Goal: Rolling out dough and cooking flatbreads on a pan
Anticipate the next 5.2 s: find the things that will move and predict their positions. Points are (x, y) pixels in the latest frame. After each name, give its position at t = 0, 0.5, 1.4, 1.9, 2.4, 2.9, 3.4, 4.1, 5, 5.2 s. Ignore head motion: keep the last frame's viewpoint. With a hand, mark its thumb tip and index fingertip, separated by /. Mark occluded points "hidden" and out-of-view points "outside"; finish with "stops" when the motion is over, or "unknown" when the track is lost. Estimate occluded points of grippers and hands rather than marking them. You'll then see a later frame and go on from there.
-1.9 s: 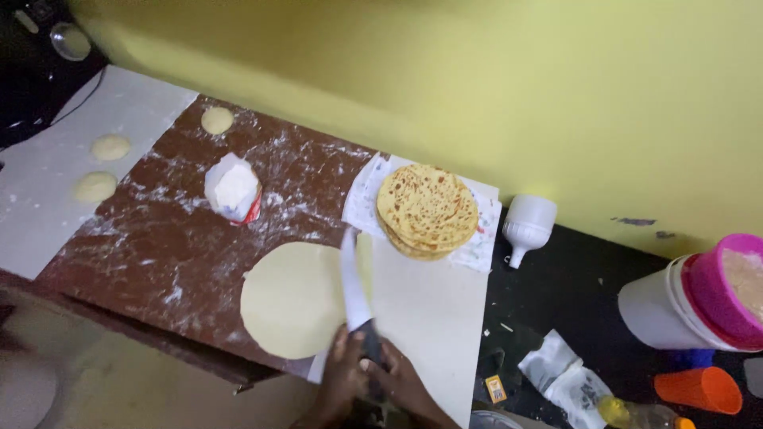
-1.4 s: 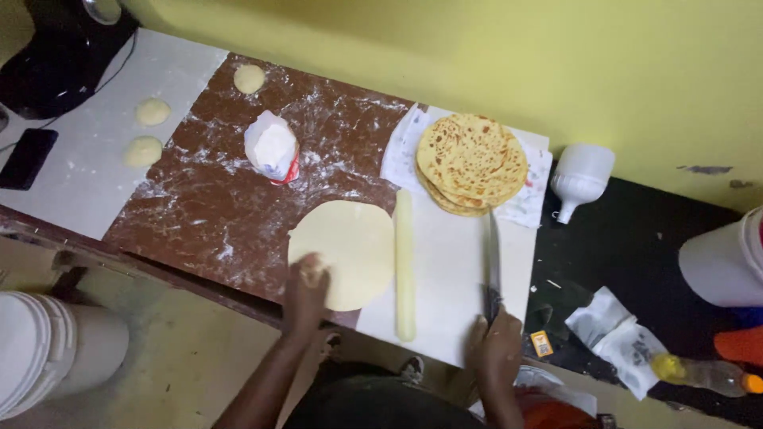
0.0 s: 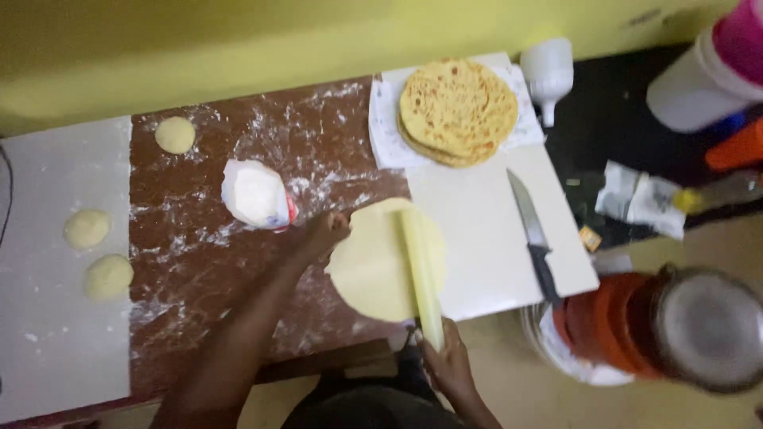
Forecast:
pale yellow rolling pin: (422, 280) (411, 308) (419, 321) (406, 304) (393, 283) (385, 283) (389, 285) (413, 304) outside outside
large flat round of raw dough: (384, 260) (384, 260) (384, 260) (384, 260) (388, 254) (386, 258) (401, 279) (419, 284) outside outside
left hand: (349, 230)/(341, 233) (254, 186)/(253, 189) (402, 298)/(394, 247) (371, 271)/(360, 235) (351, 228)/(344, 221) (351, 226)/(349, 217) (353, 288)/(367, 271) (321, 306)/(330, 293) (571, 345)/(568, 333) (582, 344)/(575, 332)
right hand: (418, 333)/(443, 312) (385, 357)/(399, 359) (395, 371)/(406, 371) (388, 354)/(398, 351) (374, 327)/(385, 314) (363, 323)/(371, 320) (362, 332)/(379, 325) (421, 351)/(401, 344) outside outside

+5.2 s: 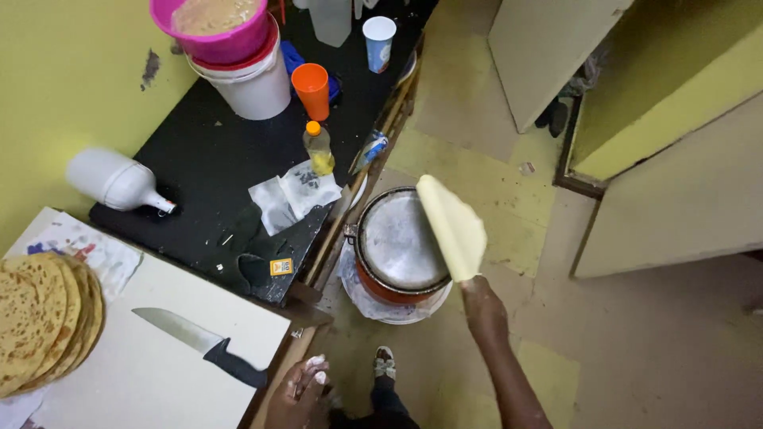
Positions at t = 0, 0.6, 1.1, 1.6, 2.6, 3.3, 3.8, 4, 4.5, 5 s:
pale yellow rolling pin: (447, 236) (394, 256) (225, 342) (110, 373) (120, 408) stops
large flat round of raw dough: (454, 229) (415, 235) (402, 239) (402, 239) (418, 224) (405, 224) (417, 223) stops
left hand: (319, 373)/(321, 357) (321, 360)/(322, 345) (232, 332)/(222, 323) (118, 403)/(95, 389) (397, 275)/(376, 250) (445, 271)/(419, 234) (437, 274)/(410, 247) (413, 251)/(388, 235) (381, 246)/(376, 231) (427, 261)/(403, 230)
right hand: (465, 283)/(466, 290) (399, 310)/(415, 301) (296, 394)/(296, 362) (361, 324)/(369, 299) (445, 269)/(449, 238) (414, 234)/(414, 202) (386, 249)/(372, 224) (386, 242)/(377, 217) (410, 234)/(405, 215) (443, 285)/(445, 256)

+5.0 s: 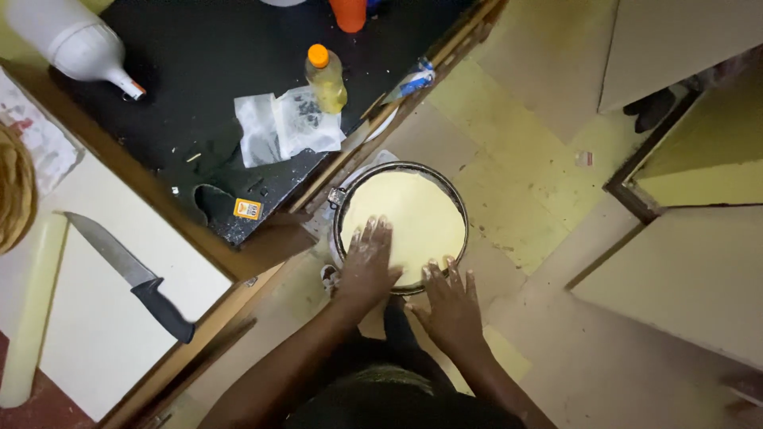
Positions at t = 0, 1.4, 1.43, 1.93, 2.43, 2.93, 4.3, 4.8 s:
large flat round of raw dough: (403, 225) (381, 243) (375, 245) hidden hidden hidden hidden hidden
left hand: (402, 270)/(389, 225) (315, 342)/(239, 349) (312, 344)/(232, 355) outside outside outside outside outside
right hand: (407, 306)/(425, 271) (368, 250)/(382, 207) (362, 258)/(376, 216) (229, 319)/(217, 290) (99, 366)/(66, 347) (48, 409)/(50, 395) outside outside

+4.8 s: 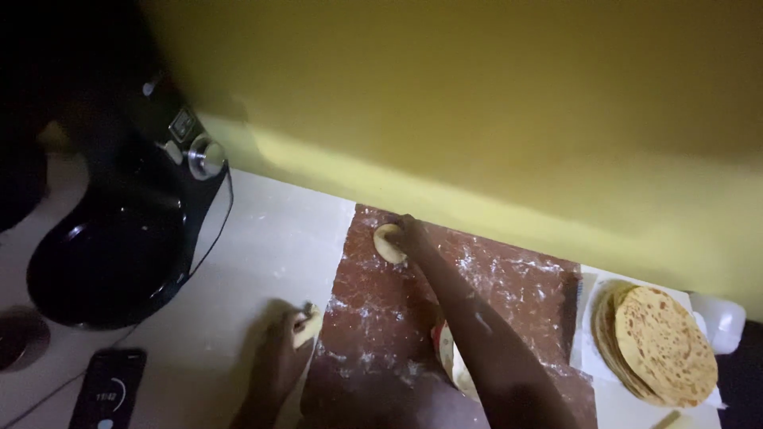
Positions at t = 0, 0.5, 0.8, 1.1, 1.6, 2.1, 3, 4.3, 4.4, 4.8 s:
black-handled kitchen knife: outside outside outside outside outside outside outside (597, 405) stops
pale yellow rolling pin: (665, 421) (665, 421) (665, 421) (665, 421) outside outside (608, 385) stops
dough ball: (305, 325) (380, 393) outside outside (418, 424) stops
dough ball: (390, 243) (386, 292) outside (544, 406) outside stops
right hand: (383, 239)/(388, 229) (387, 310)/(393, 282) outside/(480, 410) (548, 408)/(549, 385) outside outside outside (460, 361)/(454, 349) (437, 358)/(441, 350) (496, 380)/(495, 381)

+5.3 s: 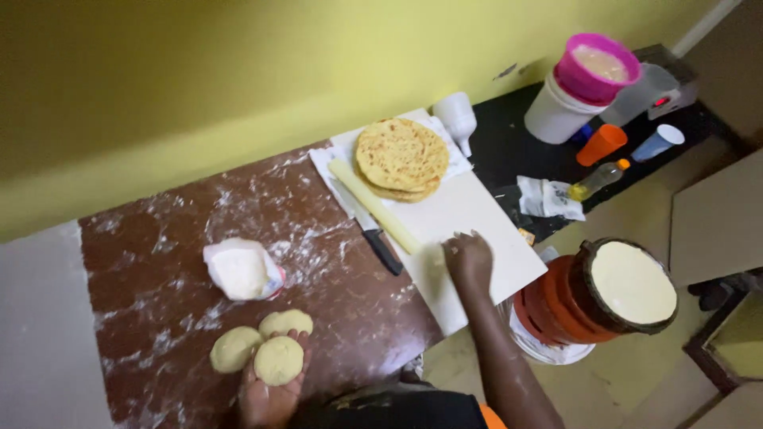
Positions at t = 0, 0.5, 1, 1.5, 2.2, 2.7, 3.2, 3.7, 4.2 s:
dough ball: (278, 360) (291, 358) (352, 285) (426, 301) (489, 312) (532, 265) (538, 264) (543, 263) (520, 265)
left hand: (253, 351)/(276, 334) (265, 349)/(287, 328) (310, 275)/(336, 257) (405, 236)/(440, 222) (466, 244)/(494, 226) (492, 246)/(511, 232) (511, 253)/(524, 232) (507, 231)/(512, 201) (503, 229)/(523, 203)
right hand: (443, 244)/(445, 244) (372, 252)/(375, 242) (372, 276)/(359, 257) (428, 309)/(440, 266) (464, 316)/(477, 274) (552, 279)/(548, 243) (529, 296)/(519, 274) (554, 273)/(545, 247) (508, 237)/(515, 208)

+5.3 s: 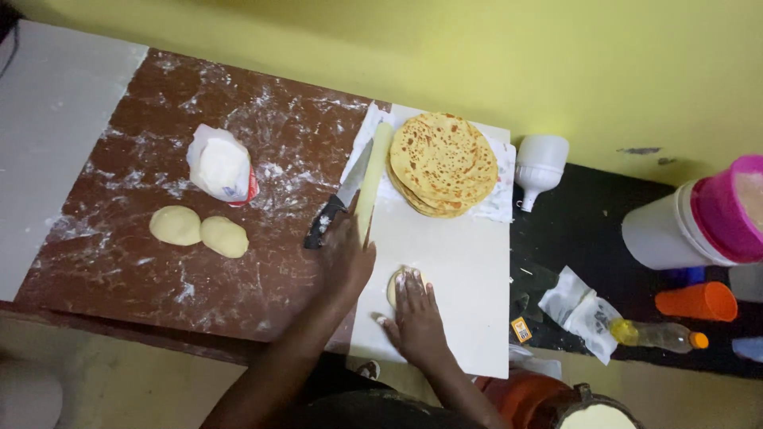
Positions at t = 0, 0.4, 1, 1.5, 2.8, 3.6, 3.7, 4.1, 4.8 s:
pale yellow rolling pin: (371, 188) (366, 221) (418, 275) (420, 276) (459, 285) (440, 303) (410, 320) (414, 283) (419, 278)
dough ball: (404, 288) (410, 285) (410, 279) (412, 283) (344, 281) (404, 306) (404, 299) stops
left hand: (368, 243)/(353, 215) (347, 279)/(339, 268) (391, 243)/(380, 206) (398, 242)/(391, 203) (358, 278)/(351, 262) (387, 340)/(393, 334) (371, 343)/(382, 318) (394, 240)/(382, 206) (397, 242)/(387, 202)
right hand: (380, 319)/(399, 280) (433, 287)/(446, 262) (454, 279)/(465, 258) (455, 277)/(469, 253) (455, 335)/(456, 327) (457, 350)/(471, 328) (448, 358)/(450, 328) (440, 285)/(459, 258) (446, 272)/(474, 245)

